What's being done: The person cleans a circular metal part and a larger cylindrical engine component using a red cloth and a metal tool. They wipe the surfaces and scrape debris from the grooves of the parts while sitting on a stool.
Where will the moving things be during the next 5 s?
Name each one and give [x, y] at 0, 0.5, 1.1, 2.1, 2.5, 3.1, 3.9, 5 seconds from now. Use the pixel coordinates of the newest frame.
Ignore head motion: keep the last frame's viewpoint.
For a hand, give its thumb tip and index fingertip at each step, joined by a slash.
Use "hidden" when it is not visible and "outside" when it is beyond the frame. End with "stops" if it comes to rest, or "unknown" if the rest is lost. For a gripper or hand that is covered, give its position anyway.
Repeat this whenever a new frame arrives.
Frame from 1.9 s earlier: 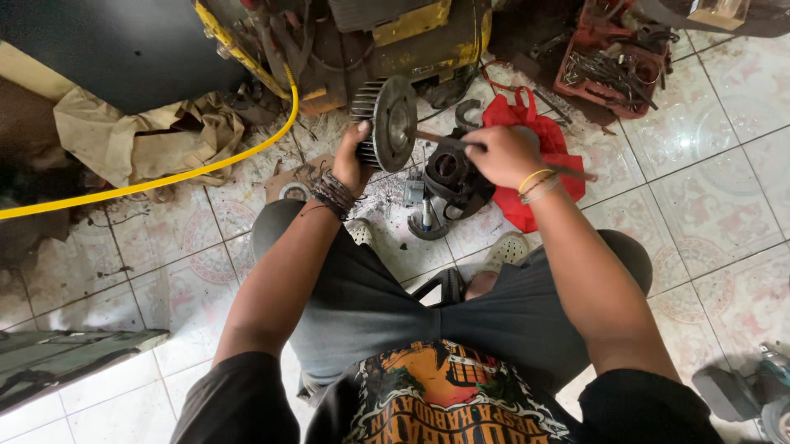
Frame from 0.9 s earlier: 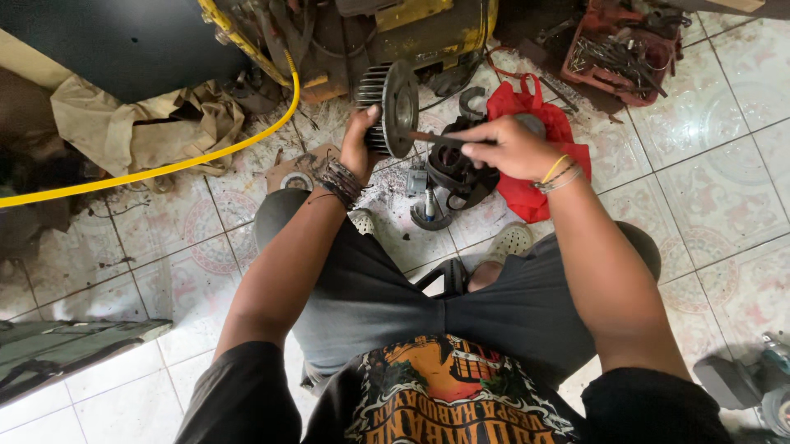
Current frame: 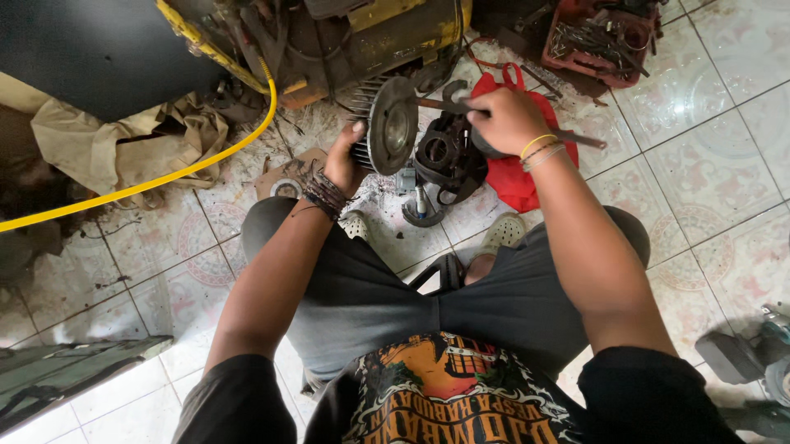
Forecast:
finned metal cylinder head: [386, 126] [385, 127] [388, 129] [372, 118] [377, 124] [371, 117] [364, 110] [383, 126]
rusty hacksaw blade: [509, 122] [506, 111] [510, 113] [507, 123] [491, 114] [499, 123] [488, 137] [520, 94]
left hand: [365, 127]/[384, 120] [366, 129]/[380, 114] [371, 129]/[386, 119] [347, 123]/[370, 118] [359, 127]/[378, 112] [350, 122]/[367, 110] [336, 107]/[361, 112] [368, 129]/[380, 116]
right hand: [472, 122]/[466, 109] [477, 105]/[462, 93] [477, 108]/[463, 98] [474, 117]/[464, 107] [465, 117]/[454, 105] [472, 118]/[461, 112] [453, 137]/[453, 127] [479, 93]/[470, 83]

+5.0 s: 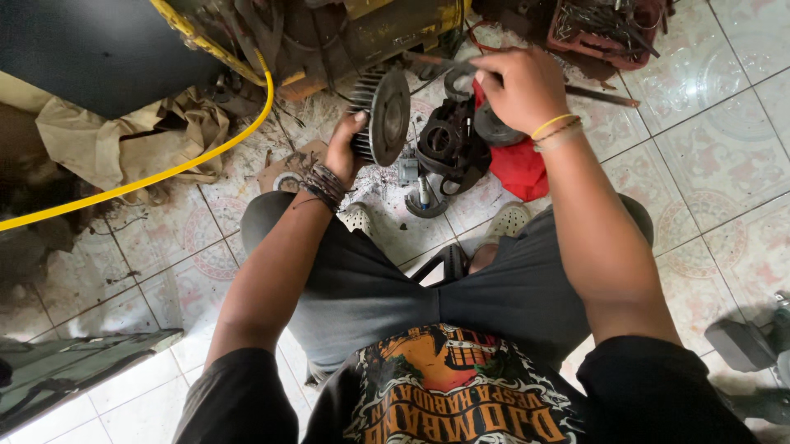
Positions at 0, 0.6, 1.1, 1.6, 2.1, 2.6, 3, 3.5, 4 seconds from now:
finned metal cylinder head: [381, 116] [384, 117] [378, 113] [378, 114] [368, 107] [366, 103] [376, 113] [375, 108] [371, 109]
rusty hacksaw blade: [522, 79] [539, 102] [499, 120] [524, 104] [516, 121] [492, 126] [465, 101] [472, 102] [458, 100]
left hand: [366, 119]/[379, 105] [370, 118]/[386, 109] [360, 107]/[375, 118] [363, 115]/[378, 109] [349, 111]/[364, 99] [344, 109]/[365, 102] [368, 117]/[361, 89] [362, 114]/[367, 90] [362, 106]/[360, 90]
right hand: [480, 79]/[470, 69] [493, 96]/[483, 93] [452, 131]/[447, 130] [481, 106]/[471, 103] [472, 126]/[461, 128] [460, 122]/[451, 123] [449, 100]/[443, 89] [452, 99]/[443, 95] [449, 110]/[433, 93]

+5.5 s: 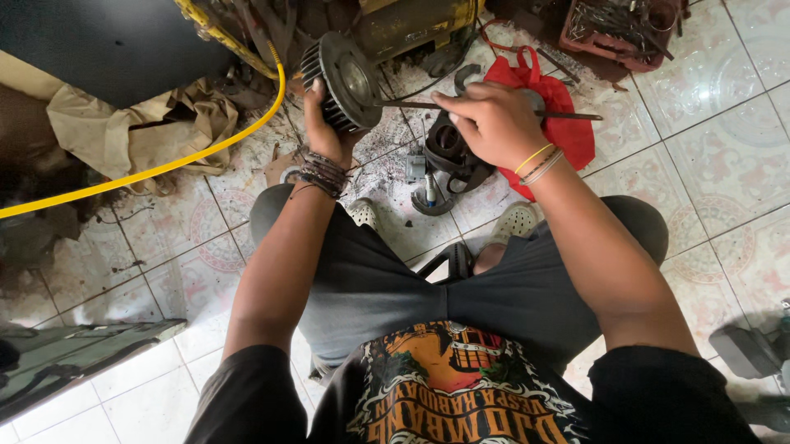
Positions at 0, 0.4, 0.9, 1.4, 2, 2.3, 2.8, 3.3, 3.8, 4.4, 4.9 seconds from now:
finned metal cylinder head: [342, 83] [358, 89] [386, 105] [440, 126] [524, 108] [523, 113] [502, 122] [503, 123] [499, 121] [499, 120] [493, 119]
rusty hacksaw blade: [486, 110] [492, 97] [520, 98] [583, 51] [650, 80] [667, 83] [658, 84] [645, 85] [636, 83] [638, 85] [617, 89]
left hand: [320, 93]/[342, 86] [339, 98]/[359, 88] [372, 108]/[383, 91] [456, 148]/[427, 100] [556, 129]/[506, 84] [552, 137]/[511, 84] [533, 142]/[485, 99] [520, 94]/[496, 83] [519, 110]/[499, 89] [522, 115]/[503, 87] [501, 105]/[483, 81]
right hand: [459, 119]/[436, 103] [465, 108]/[444, 93] [483, 111]/[465, 91] [567, 62]/[578, 45] [621, 80]/[626, 59] [630, 75]/[632, 50] [621, 79]/[623, 53] [608, 81]/[611, 56] [597, 79]/[601, 54] [599, 79]/[602, 55] [577, 77]/[574, 61]

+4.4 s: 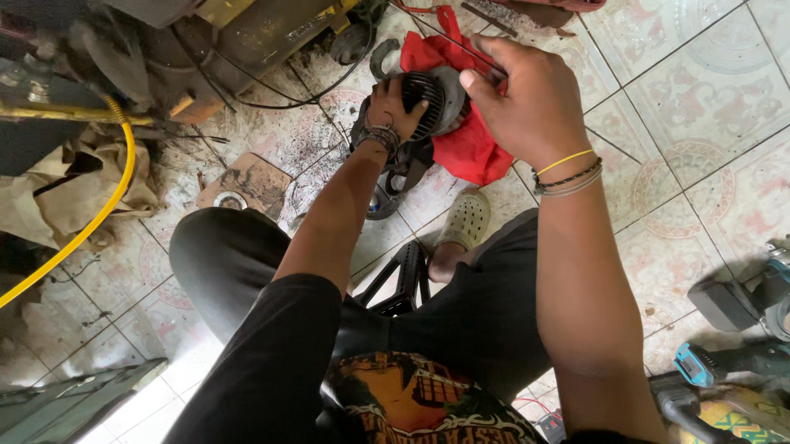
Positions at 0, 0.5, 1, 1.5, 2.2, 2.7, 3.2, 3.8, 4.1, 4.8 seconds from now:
rusty hacksaw blade: [518, 84] [500, 87] [391, 139] hidden hidden hidden [321, 172] [307, 172] [283, 168] [292, 174]
round stator plate with coils: hidden hidden hidden [207, 265] [221, 252] [189, 242] [190, 196] [249, 189] [248, 191] [255, 202]
left hand: [435, 102]/[410, 70] [401, 100]/[381, 71] [182, 186]/[168, 157] [215, 267]/[203, 270] [237, 254]/[206, 256] [207, 247]/[195, 268] [154, 191]/[204, 206] [220, 207]/[267, 180] [221, 205]/[267, 188] [223, 212]/[273, 194]
right hand: [468, 84]/[472, 49] [447, 82]/[445, 57] [354, 155]/[344, 144] [318, 185]/[331, 174] [327, 195]/[340, 174] [331, 171]/[329, 162] [316, 177]/[308, 176] [275, 175]/[280, 174] [267, 177]/[267, 172] [266, 181]/[269, 180]

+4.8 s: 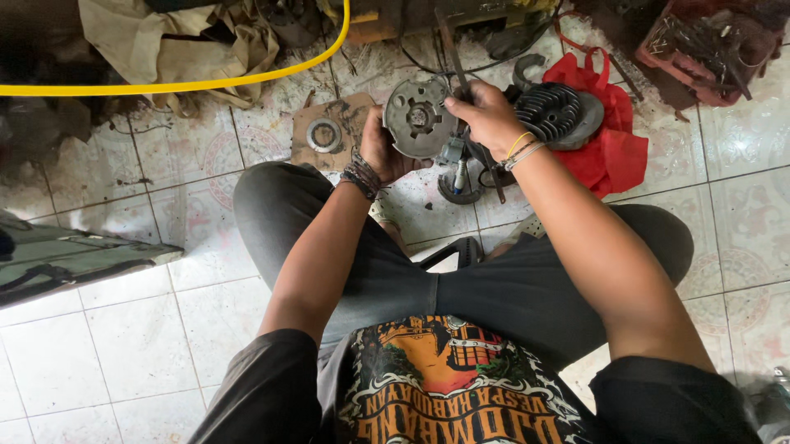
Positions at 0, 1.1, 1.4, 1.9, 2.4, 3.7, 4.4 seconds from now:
rusty hacksaw blade: [470, 106] [502, 106] [502, 123] [520, 70] [498, 117] [506, 96] [568, 93]
round stator plate with coils: [420, 117] [426, 100] [432, 105] [432, 102] [428, 102] [422, 95] [435, 88]
left hand: [391, 111]/[434, 119] [449, 148]/[410, 64] [453, 148]/[415, 54] [455, 142]/[424, 74] [455, 140]/[422, 72] [434, 100]/[428, 68] [429, 85]/[440, 82]
right hand: [443, 102]/[445, 103] [494, 97]/[492, 95] [481, 111]/[483, 112] [506, 86]/[500, 99] [475, 110]/[486, 127] [501, 84]/[473, 104] [562, 89]/[563, 97]

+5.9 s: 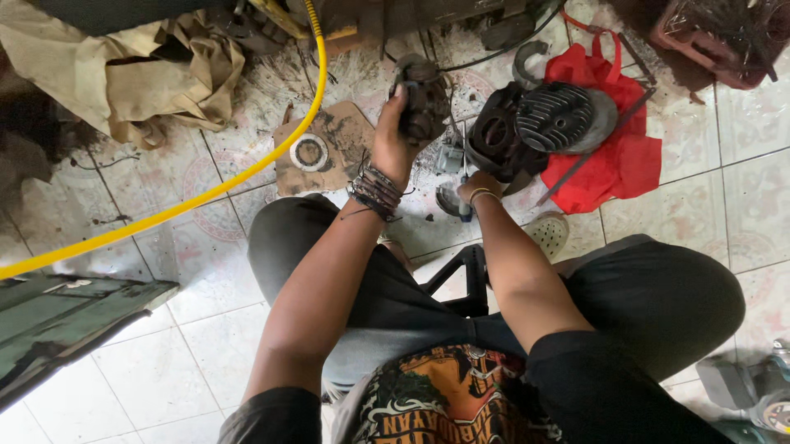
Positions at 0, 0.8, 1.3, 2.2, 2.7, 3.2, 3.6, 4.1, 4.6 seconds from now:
round stator plate with coils: [421, 100] [459, 148] [512, 140] [461, 113] [405, 97] [421, 104] [428, 72] [414, 71] [429, 78]
long screwdriver: [465, 179] [624, 167] [635, 147] [674, 237] [670, 240] [638, 215] [609, 176] [582, 189] [592, 193]
left hand: [399, 81]/[427, 85] [408, 115]/[475, 111] [486, 75]/[536, 87] [358, 53]/[411, 54] [318, 55]/[365, 53] [356, 67]/[374, 86] [373, 58]/[390, 79] [361, 43]/[393, 25] [378, 46]/[413, 30]
right hand: [461, 186]/[471, 191] [595, 147]/[602, 126] [562, 144]/[565, 135] [651, 207]/[659, 185] [642, 203]/[624, 177] [625, 199]/[610, 175] [604, 199]/[586, 163] [586, 216]/[566, 167] [596, 214]/[575, 169]

